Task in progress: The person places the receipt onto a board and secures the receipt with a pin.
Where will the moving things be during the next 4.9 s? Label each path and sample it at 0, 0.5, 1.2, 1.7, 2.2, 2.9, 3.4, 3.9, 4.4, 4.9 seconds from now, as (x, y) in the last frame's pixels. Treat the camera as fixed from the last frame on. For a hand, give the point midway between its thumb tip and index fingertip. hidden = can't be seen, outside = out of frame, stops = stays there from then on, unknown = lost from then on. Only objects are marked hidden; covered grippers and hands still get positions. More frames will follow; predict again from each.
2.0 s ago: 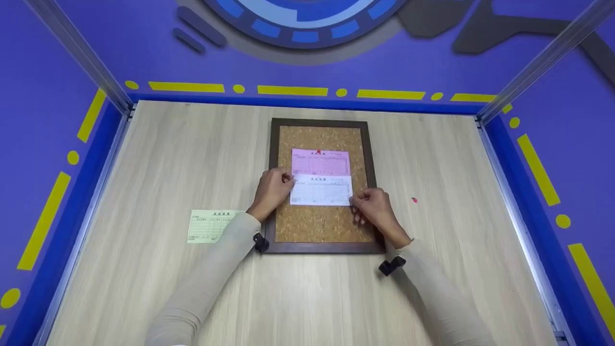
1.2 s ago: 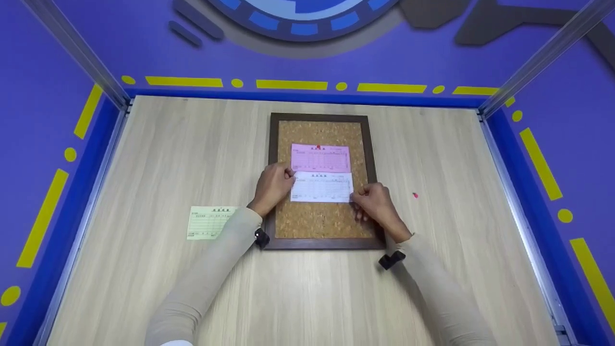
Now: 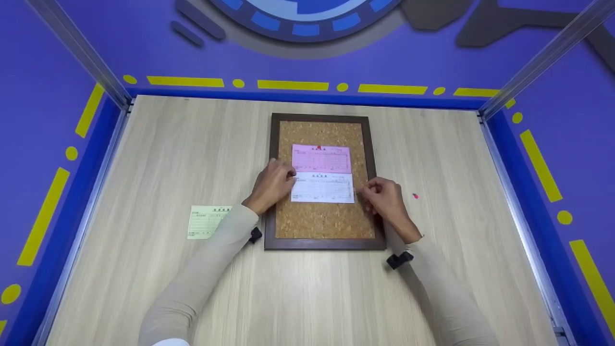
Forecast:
red push pin: (416, 196) hidden hidden hidden hidden (416, 196) (416, 195) (409, 182) (392, 171) (375, 168)
right hand: (366, 194) (379, 186) (401, 188) (412, 191) (414, 195) (418, 200) (418, 200) (414, 188) (397, 176) (379, 172)

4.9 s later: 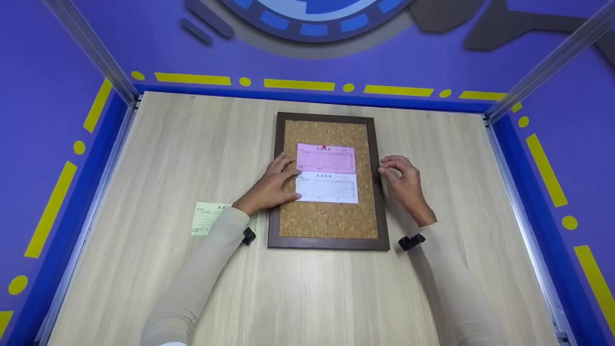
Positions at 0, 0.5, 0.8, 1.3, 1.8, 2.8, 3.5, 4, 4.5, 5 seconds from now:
red push pin: (380, 169) (367, 170) (359, 169) (350, 170) (343, 170) (330, 173) (325, 174) stops
right hand: (383, 173) (372, 173) (363, 173) (354, 174) (348, 175) (335, 178) stops

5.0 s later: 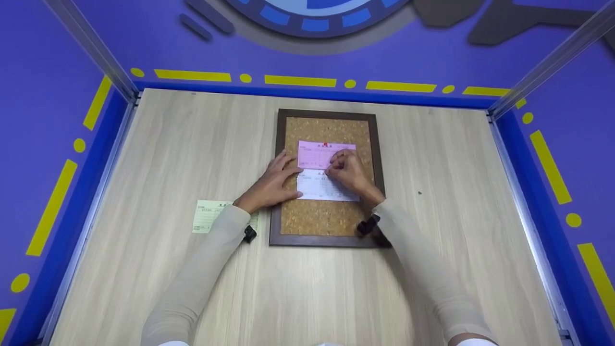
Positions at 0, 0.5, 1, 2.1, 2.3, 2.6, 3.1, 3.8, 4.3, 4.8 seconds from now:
right hand: (333, 176) (330, 173) (330, 176) (331, 175) (335, 174) (342, 173) (350, 173) (358, 174) (370, 170) (378, 168)

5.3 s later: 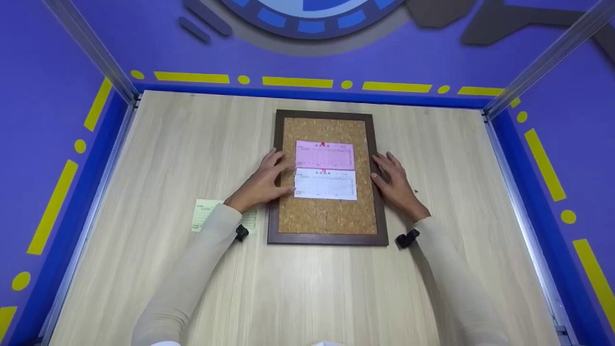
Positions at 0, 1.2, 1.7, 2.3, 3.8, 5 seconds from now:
green receipt: (207, 213) (207, 213) (207, 213) (207, 213) (207, 213) (231, 210)
left hand: (299, 181) (258, 194) (245, 196) (231, 198) (204, 205) (206, 197)

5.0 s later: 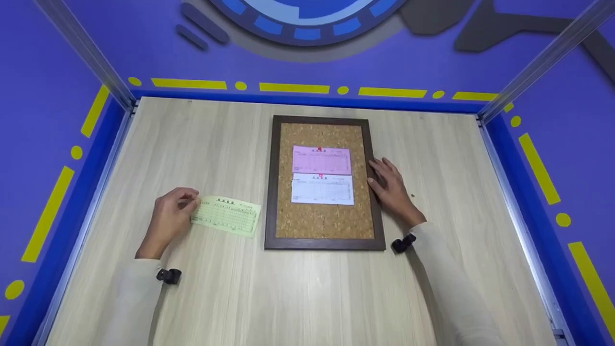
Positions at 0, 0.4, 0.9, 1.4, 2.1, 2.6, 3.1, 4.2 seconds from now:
green receipt: (226, 215) (227, 214) (226, 203) (226, 197) (227, 188) (236, 189) (245, 191) (265, 194)
left hand: (203, 203) (205, 201) (203, 198) (202, 193) (200, 187) (209, 186) (220, 186) (240, 189)

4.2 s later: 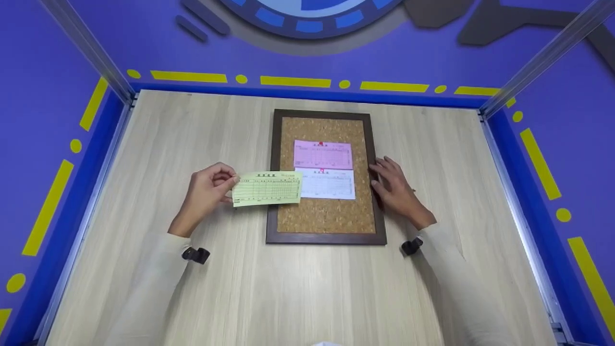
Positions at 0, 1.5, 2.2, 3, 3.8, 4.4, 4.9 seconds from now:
green receipt: (267, 188) (299, 190) (312, 190) (323, 195) (328, 207) (326, 210) (325, 213)
left hand: (242, 183) (273, 183) (285, 183) (297, 190) (301, 200) stops
right hand: (374, 177) (343, 194) (344, 200) (356, 205) (360, 216) (358, 219) (357, 224)

